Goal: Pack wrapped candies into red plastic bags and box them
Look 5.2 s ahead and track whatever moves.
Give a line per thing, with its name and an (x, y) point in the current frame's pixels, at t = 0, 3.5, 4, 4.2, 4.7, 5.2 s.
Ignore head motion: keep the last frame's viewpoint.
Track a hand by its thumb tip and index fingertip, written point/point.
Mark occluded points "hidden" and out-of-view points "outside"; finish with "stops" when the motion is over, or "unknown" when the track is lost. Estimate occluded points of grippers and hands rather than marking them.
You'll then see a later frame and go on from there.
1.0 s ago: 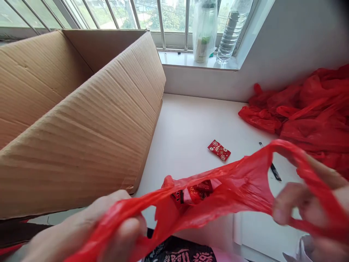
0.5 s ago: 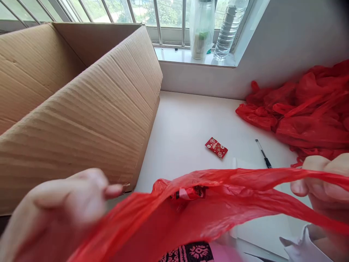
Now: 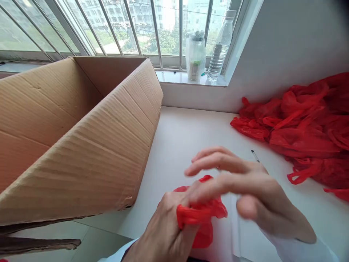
red plastic bag of candies: hidden outside outside outside (177, 186) (180, 184)
right hand: (219, 215)/(187, 206) outside outside outside (207, 173)/(203, 156) (195, 177)/(196, 184)

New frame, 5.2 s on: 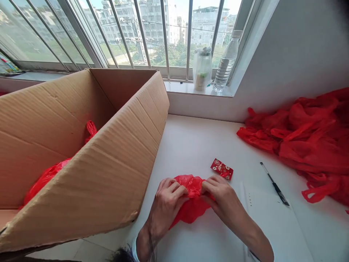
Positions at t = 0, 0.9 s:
red plastic bag of candies: (190, 198) (204, 189)
left hand: (188, 195)/(189, 200) (190, 189)/(194, 193)
right hand: (204, 190)/(206, 199) (220, 192)/(216, 196)

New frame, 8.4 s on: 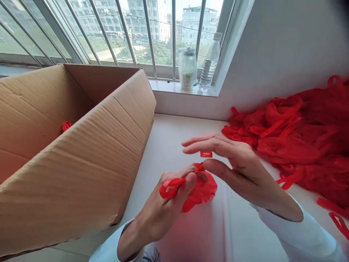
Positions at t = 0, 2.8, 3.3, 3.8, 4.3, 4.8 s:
red plastic bag of candies: hidden hidden outside (266, 195) (191, 196) (186, 181)
right hand: (196, 176)/(181, 166) (80, 93)/(85, 93) (346, 208)/outside (284, 196)/(269, 184) (194, 179)/(190, 176) (220, 184)/(214, 175)

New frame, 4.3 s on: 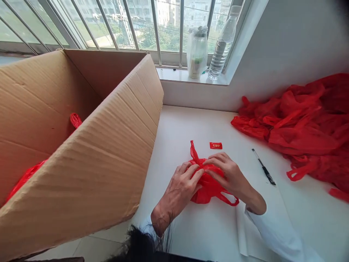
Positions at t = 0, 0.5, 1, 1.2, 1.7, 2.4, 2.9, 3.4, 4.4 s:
red plastic bag of candies: (206, 185) (200, 171) (198, 170) (198, 170) (196, 179) (208, 179) (214, 190) (242, 173) (201, 188)
left hand: (200, 183)/(206, 174) (169, 171)/(170, 166) (183, 158)/(188, 152) (173, 181)/(187, 178) (166, 198)/(158, 217) (180, 230)/(178, 174) (179, 249)/(142, 191) (223, 160)/(187, 102) (209, 179)/(200, 179)
right hand: (208, 169)/(204, 166) (234, 173)/(227, 165) (212, 167)/(204, 170) (210, 168)/(218, 175) (226, 173)/(235, 180) (248, 199)/(255, 194) unknown

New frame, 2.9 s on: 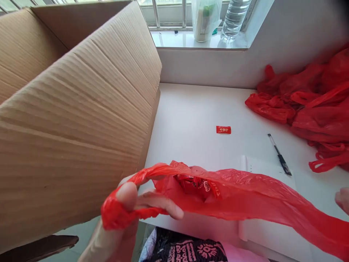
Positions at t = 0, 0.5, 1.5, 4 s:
red plastic bag of candies: (210, 192) hidden (191, 191) hidden

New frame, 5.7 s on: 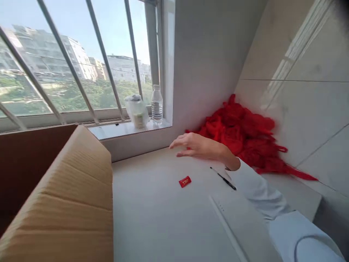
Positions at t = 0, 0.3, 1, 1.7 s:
red plastic bag of candies: hidden (263, 158) (235, 184) (205, 256)
right hand: (178, 155)/(173, 150) (256, 159)/(257, 155) (246, 180)/(243, 178) (211, 223)/(217, 232)

